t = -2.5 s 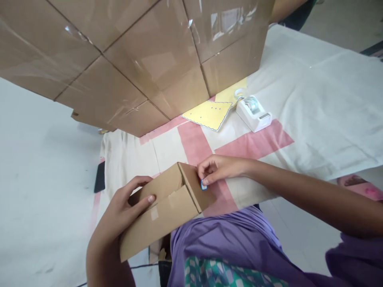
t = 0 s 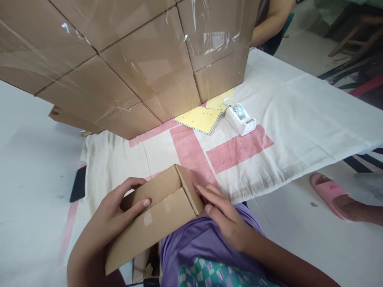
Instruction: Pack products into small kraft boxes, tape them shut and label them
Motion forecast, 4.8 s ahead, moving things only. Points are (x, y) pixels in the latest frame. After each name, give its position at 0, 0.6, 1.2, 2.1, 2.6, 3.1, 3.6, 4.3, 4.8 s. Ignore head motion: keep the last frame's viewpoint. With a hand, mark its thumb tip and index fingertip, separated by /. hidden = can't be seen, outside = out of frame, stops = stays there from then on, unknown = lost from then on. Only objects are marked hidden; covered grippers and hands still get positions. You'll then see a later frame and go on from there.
small kraft box: (154, 215) (154, 217) (153, 218) (143, 219) (130, 214) (134, 204) (130, 214) (132, 206) (122, 216)
small blue-edged white label: (196, 190) (196, 191) (200, 184) hidden hidden hidden (168, 181) (162, 169) hidden
left hand: (150, 196)/(146, 188) (149, 199)/(145, 190) (148, 199)/(146, 188) (146, 190)/(152, 171) (177, 159)/(183, 170) (172, 160)/(170, 174) unknown
right hand: (204, 203)/(190, 184) (210, 202)/(195, 188) (211, 208)/(198, 189) (193, 203)/(186, 181) (183, 193)/(174, 174) (178, 192)/(168, 177) (176, 195)/(167, 182) (177, 193)/(172, 174) (168, 205)/(137, 165)

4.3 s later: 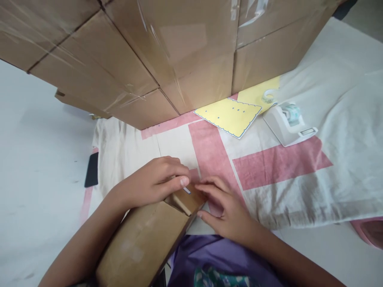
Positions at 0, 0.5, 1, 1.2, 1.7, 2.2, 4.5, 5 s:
small kraft box: (150, 235) outside hidden hidden hidden hidden (382, 24) (363, 13)
left hand: (191, 179)/(191, 189) (153, 170)/(168, 170) (140, 227)/(158, 201) (182, 217)/(180, 209) (188, 191)/(191, 191) (200, 223)/(192, 194) (191, 209)/(198, 211) unknown
right hand: (199, 213)/(193, 188) (189, 232)/(153, 175) (227, 227)/(221, 163) (231, 228)/(234, 158) (218, 236)/(214, 186) (215, 228)/(217, 181) (380, 30)/outside outside

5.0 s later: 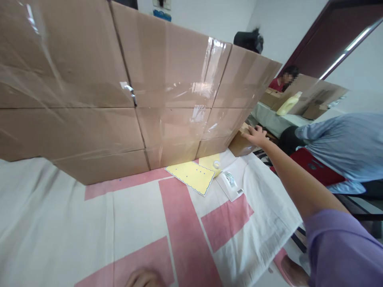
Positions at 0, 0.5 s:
small kraft box: (242, 142) (228, 142)
right hand: (242, 134)/(248, 128) (123, 199)/(120, 202)

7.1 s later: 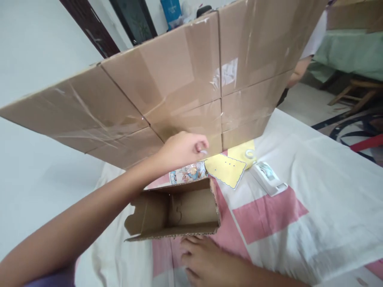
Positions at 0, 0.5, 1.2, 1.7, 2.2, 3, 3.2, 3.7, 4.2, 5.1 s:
small kraft box: (175, 210) (166, 224) (171, 215) (180, 211) (178, 260) outside outside outside (190, 272) (194, 249)
small blue-edged white label: (203, 151) (220, 158) (215, 166) stops
cartoon-printed snack packet: (188, 173) (188, 173) (188, 173) (188, 173) (185, 182) (183, 233) (182, 259) (194, 260) (194, 260) hidden
left hand: (199, 155)/(204, 151) (219, 168)/(218, 163) (208, 164)/(210, 164) (148, 238)/(150, 228) outside outside outside outside outside (174, 276)/(183, 245)
right hand: (186, 276)/(186, 270) (175, 268)/(178, 268) (183, 282)/(189, 269) (227, 174)/(225, 178) (183, 185)/(187, 176) unknown

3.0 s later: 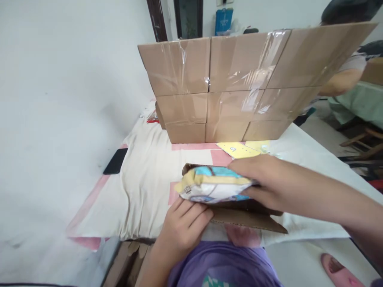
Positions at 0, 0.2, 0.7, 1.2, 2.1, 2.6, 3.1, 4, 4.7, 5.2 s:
small kraft box: (233, 207) (228, 198) (220, 179) (221, 180) (222, 176) (220, 173) (216, 180) (217, 177) stops
cartoon-printed snack packet: (211, 171) (213, 178) (218, 182) stops
left hand: (204, 213)/(213, 213) (203, 213)/(211, 214) (195, 203)/(180, 186) (192, 202)/(188, 179) (204, 188)/(213, 172) (218, 193)/(216, 173) (209, 193)/(214, 175) stops

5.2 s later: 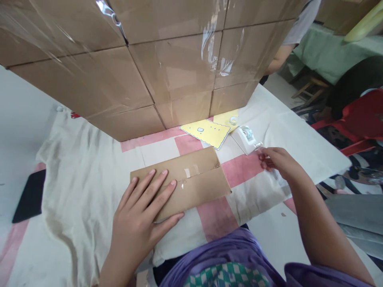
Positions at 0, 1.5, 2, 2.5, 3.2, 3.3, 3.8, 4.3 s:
small kraft box: (181, 183) (184, 181) (182, 181) (181, 180) (184, 175) (179, 177) (177, 180) (171, 182)
strip of clear tape: (259, 149) (231, 173) (193, 213) (192, 213) (183, 181) (180, 179) (180, 178) (174, 177)
left hand: (175, 207)/(174, 182) (188, 205)/(179, 180) (190, 215)/(190, 194) (184, 217)/(191, 226) (172, 185)/(166, 164) (172, 180)/(166, 156) (172, 178)/(177, 154) (172, 168)/(168, 159)
right hand: (256, 149)/(261, 156) (233, 173)/(229, 178) (195, 217)/(187, 229) (204, 221)/(195, 222) (196, 172)/(187, 160) (191, 173)/(182, 161) (188, 174)/(178, 162) (187, 176)/(177, 165)

